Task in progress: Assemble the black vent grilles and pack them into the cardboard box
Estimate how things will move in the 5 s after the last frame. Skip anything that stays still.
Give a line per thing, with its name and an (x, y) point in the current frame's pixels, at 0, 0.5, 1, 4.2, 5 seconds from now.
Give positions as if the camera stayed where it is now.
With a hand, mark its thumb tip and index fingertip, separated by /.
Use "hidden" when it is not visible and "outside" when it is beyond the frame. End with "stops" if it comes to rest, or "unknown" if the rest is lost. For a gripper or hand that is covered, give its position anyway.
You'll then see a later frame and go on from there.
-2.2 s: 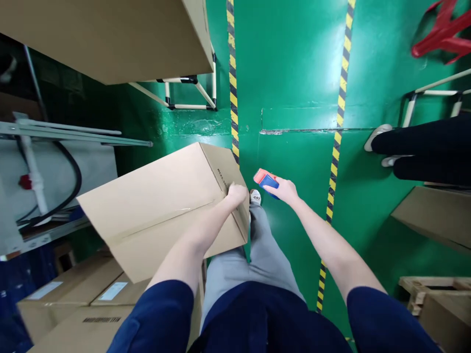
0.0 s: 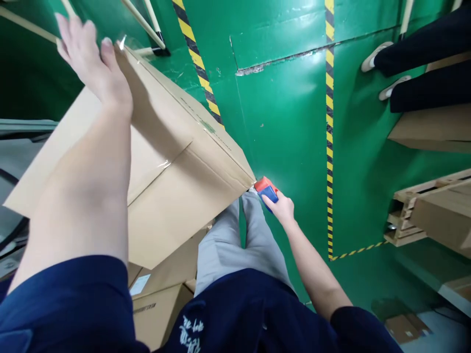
brown cardboard box: (147, 162) (126, 152) (127, 175) (135, 204) (151, 193)
blue and orange tape dispenser: (266, 191) (283, 188) (236, 234) outside hidden
left hand: (101, 43)/(94, 31) (235, 173)/(229, 152) (199, 228)/(217, 228) (183, 240)/(192, 232) (189, 232)/(192, 225)
right hand: (264, 196)/(272, 197) (283, 199)/(285, 197) (234, 248)/(240, 238) (6, 207)/(52, 194) (75, 197)/(78, 189)

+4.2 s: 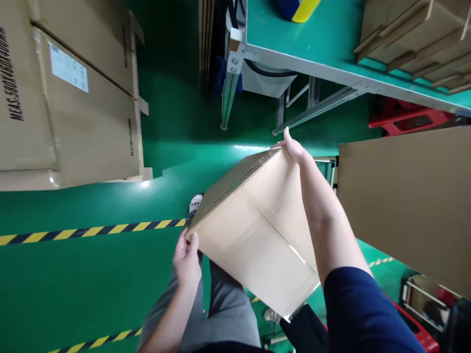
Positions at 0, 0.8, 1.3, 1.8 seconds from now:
brown cardboard box: (261, 226) (258, 224) (267, 217) (292, 241)
left hand: (194, 234)/(189, 228) (190, 224)/(190, 215) (222, 187)/(219, 173) (343, 227)/(338, 212)
right hand: (281, 129)/(272, 143) (264, 152)/(266, 151) (210, 224)/(208, 219) (289, 303)/(281, 299)

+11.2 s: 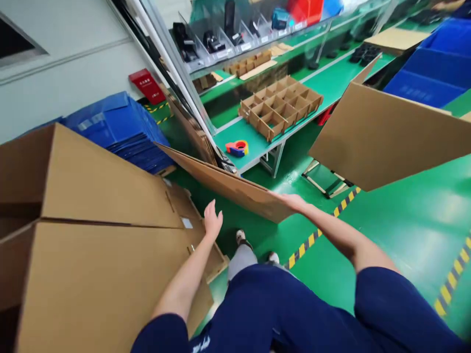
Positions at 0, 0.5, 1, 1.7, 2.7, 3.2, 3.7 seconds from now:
brown cardboard box: (228, 186) (273, 205) (273, 208) (293, 225) (294, 249) (296, 227) (304, 231)
left hand: (219, 214)/(215, 204) (266, 196)/(265, 197) (257, 200)/(252, 198) (240, 194)/(232, 200) unknown
right hand: (282, 204)/(273, 195) (359, 218)/(365, 228) (333, 227)/(344, 229) (372, 230)/(362, 213) (286, 241)/(279, 233) unknown

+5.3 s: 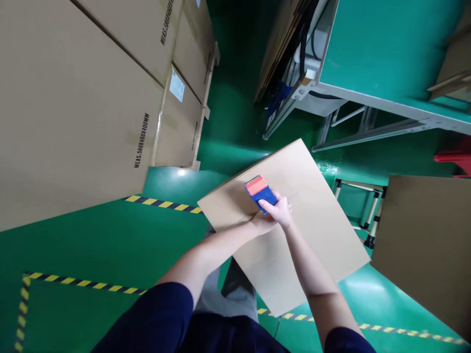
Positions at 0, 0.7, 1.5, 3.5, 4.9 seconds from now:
blue and orange tape dispenser: (261, 194) (262, 202) (268, 207) (325, 302) (342, 303)
brown cardboard box: (287, 226) (285, 229) hidden (309, 232) (292, 219)
left hand: (277, 218)/(276, 211) (246, 155)/(240, 157) unknown
right hand: (256, 200)/(265, 203) (259, 206)/(268, 213) (262, 210)/(271, 217) (323, 302)/(315, 298) (342, 303)/(328, 300)

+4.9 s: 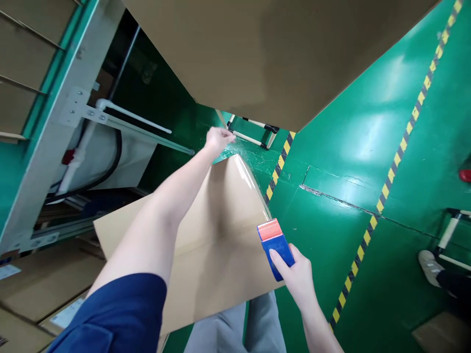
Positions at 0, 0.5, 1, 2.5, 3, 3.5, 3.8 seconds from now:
blue and orange tape dispenser: (275, 247) (288, 261) (299, 285) outside outside outside (96, 330)
brown cardboard box: (202, 245) (206, 239) (210, 222) (226, 233) (227, 232) (214, 229) (224, 245)
left hand: (238, 138)/(236, 138) (237, 156)/(235, 157) (240, 179)/(233, 163) (136, 219)/(133, 221) (130, 245)/(134, 242) (125, 248)/(130, 250) (131, 245)/(127, 235)
right hand: (272, 251)/(276, 255) (287, 267)/(291, 271) (299, 295)/(306, 298) outside outside outside outside/(123, 325)

